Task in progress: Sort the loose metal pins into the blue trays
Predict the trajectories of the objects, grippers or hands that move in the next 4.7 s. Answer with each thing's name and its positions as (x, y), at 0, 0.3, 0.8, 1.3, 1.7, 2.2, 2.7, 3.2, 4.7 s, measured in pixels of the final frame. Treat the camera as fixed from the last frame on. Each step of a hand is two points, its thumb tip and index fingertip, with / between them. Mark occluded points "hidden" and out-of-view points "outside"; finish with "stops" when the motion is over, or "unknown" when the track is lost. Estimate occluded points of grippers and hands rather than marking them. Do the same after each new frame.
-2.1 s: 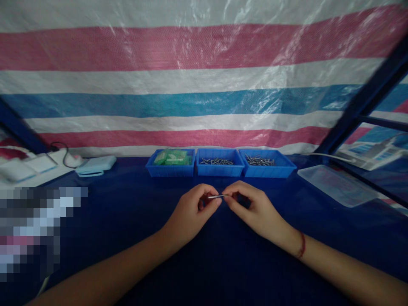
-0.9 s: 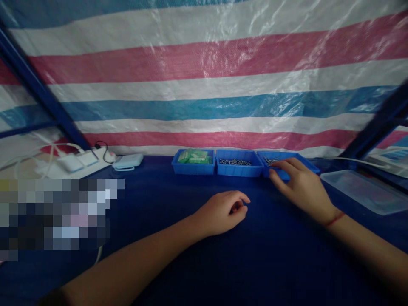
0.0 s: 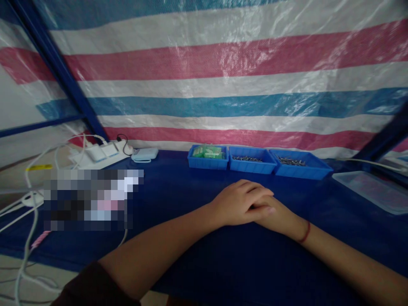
blue plastic tray: (208, 158) (208, 158) (209, 158) (208, 169) (209, 173) (216, 191) (231, 184) (271, 179) (291, 177)
bunch of green plastic bags: (208, 152) (208, 152) (210, 153) (213, 162) (214, 167) (222, 184) (232, 175) (245, 182) (261, 198)
left hand: (274, 212)/(275, 196) (276, 213)/(276, 194) (222, 167)/(222, 160) (223, 176)/(221, 175) (223, 167)/(218, 150) (233, 199)/(234, 177) (247, 180)/(233, 151) (256, 183)/(237, 161) (265, 202)/(267, 188)

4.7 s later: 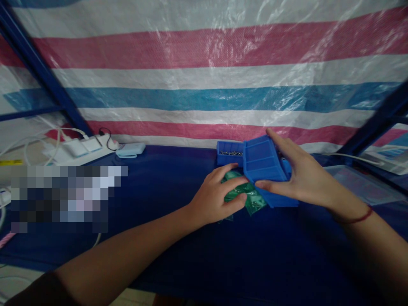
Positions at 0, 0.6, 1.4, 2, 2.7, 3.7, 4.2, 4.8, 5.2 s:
blue plastic tray: (269, 170) (286, 153) (199, 111) (196, 152) stops
blue plastic tray: (233, 153) (233, 153) (233, 153) (233, 153) (233, 153) (233, 153) (233, 153) (236, 154) (250, 141)
bunch of green plastic bags: (243, 192) (257, 200) (248, 198) (248, 198) (242, 199) (252, 200) (259, 197) (251, 203) (251, 203)
left hand: (245, 197)/(249, 182) (251, 216)/(250, 189) (194, 138)/(197, 124) (193, 158)/(204, 152) (223, 172)/(228, 160) (227, 187)/(230, 179) (244, 218)/(248, 191) (244, 218)/(247, 192) (243, 189)/(238, 167)
right hand: (256, 182)/(268, 127) (268, 168)/(300, 110) (267, 164)/(305, 119) (250, 172)/(258, 142) (233, 199)/(231, 171) (247, 171)/(252, 171) (259, 158)/(253, 164) (250, 162)/(246, 159) (267, 152)/(267, 148)

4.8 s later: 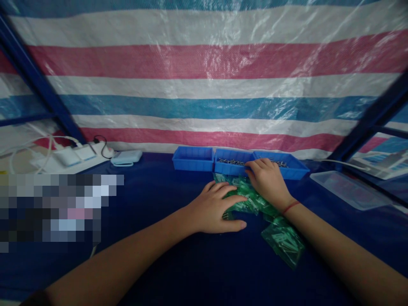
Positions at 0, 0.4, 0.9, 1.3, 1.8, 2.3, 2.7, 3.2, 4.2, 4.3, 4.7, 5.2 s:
blue plastic tray: (235, 162) (249, 152) (252, 169) (266, 177) (323, 194) (288, 188) (251, 192) (250, 193) (329, 145) (303, 149) (247, 156) (237, 159)
bunch of short metal pins: (231, 161) (235, 163) (245, 167) hidden hidden hidden hidden hidden (266, 203) stops
left hand: (246, 229)/(248, 200) (245, 199)/(237, 175) (240, 179)/(214, 143) (248, 183)/(226, 152) (246, 236)/(238, 186) unknown
right hand: (249, 170)/(244, 167) (265, 160)/(265, 157) (274, 184)/(272, 177) (284, 189)/(285, 160) (339, 191)/(339, 168) (284, 181)/(282, 151) (242, 189)/(233, 160) (236, 191)/(227, 164) (325, 141)/(348, 114) unknown

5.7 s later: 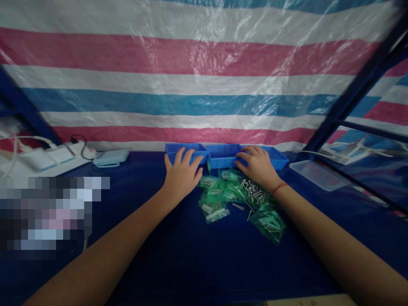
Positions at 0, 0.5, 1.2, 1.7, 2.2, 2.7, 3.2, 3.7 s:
left hand: (200, 169)/(202, 157) (193, 168)/(193, 156) (208, 171)/(211, 172) (195, 161)/(196, 155) (196, 159)/(199, 156) (213, 159)/(210, 154) (215, 160)/(213, 152) (231, 199)/(227, 179)
right hand: (237, 162)/(236, 156) (238, 160)/(236, 158) (246, 158)/(243, 151) (244, 160)/(241, 158) (246, 160)/(241, 157) (250, 161)/(248, 156) (251, 158)/(249, 152) (241, 190)/(241, 182)

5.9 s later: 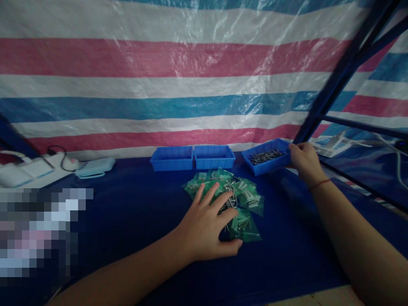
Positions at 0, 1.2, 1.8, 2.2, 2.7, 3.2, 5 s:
blue plastic tray: (268, 157) (266, 169) (262, 171) (258, 167) (257, 166) (251, 166) (268, 156)
bunch of short metal pins: (229, 196) (227, 205) (227, 205) hidden hidden hidden hidden
bunch of long metal pins: (266, 156) (251, 180) (245, 183) (232, 193) (231, 193) (228, 190) (236, 197)
left hand: (240, 247)/(238, 215) (239, 244)/(241, 208) (237, 235)/(230, 187) (239, 232)/(224, 183) (231, 214)/(226, 182) (230, 211)/(233, 188) (229, 208)/(233, 191)
right hand: (281, 145)/(284, 141) (272, 164)/(269, 145) (256, 173)/(261, 145) (246, 173)/(255, 146) (244, 170)/(255, 144) (245, 178)/(254, 144) (292, 145)/(289, 144)

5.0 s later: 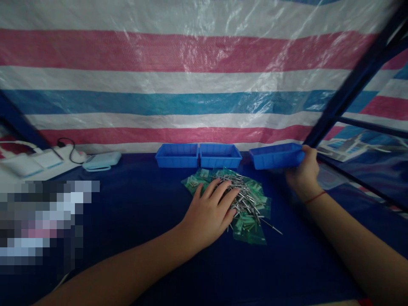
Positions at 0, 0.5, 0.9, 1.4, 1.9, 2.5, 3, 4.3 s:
blue plastic tray: (277, 156) (266, 156) (259, 156) stops
bunch of green plastic bags: (231, 204) (231, 204) (231, 204) (227, 205) (226, 208) (227, 208) (227, 208) (228, 212)
bunch of long metal pins: (242, 197) (242, 197) (242, 197) (231, 198) (224, 193) (227, 197) (226, 194) (228, 199)
left hand: (234, 209)/(239, 191) (233, 209)/(239, 191) (233, 210)/(239, 191) (227, 197)/(229, 181) (215, 181)/(216, 169) (214, 188)/(222, 175) (213, 188)/(219, 170) (209, 175)/(209, 168)

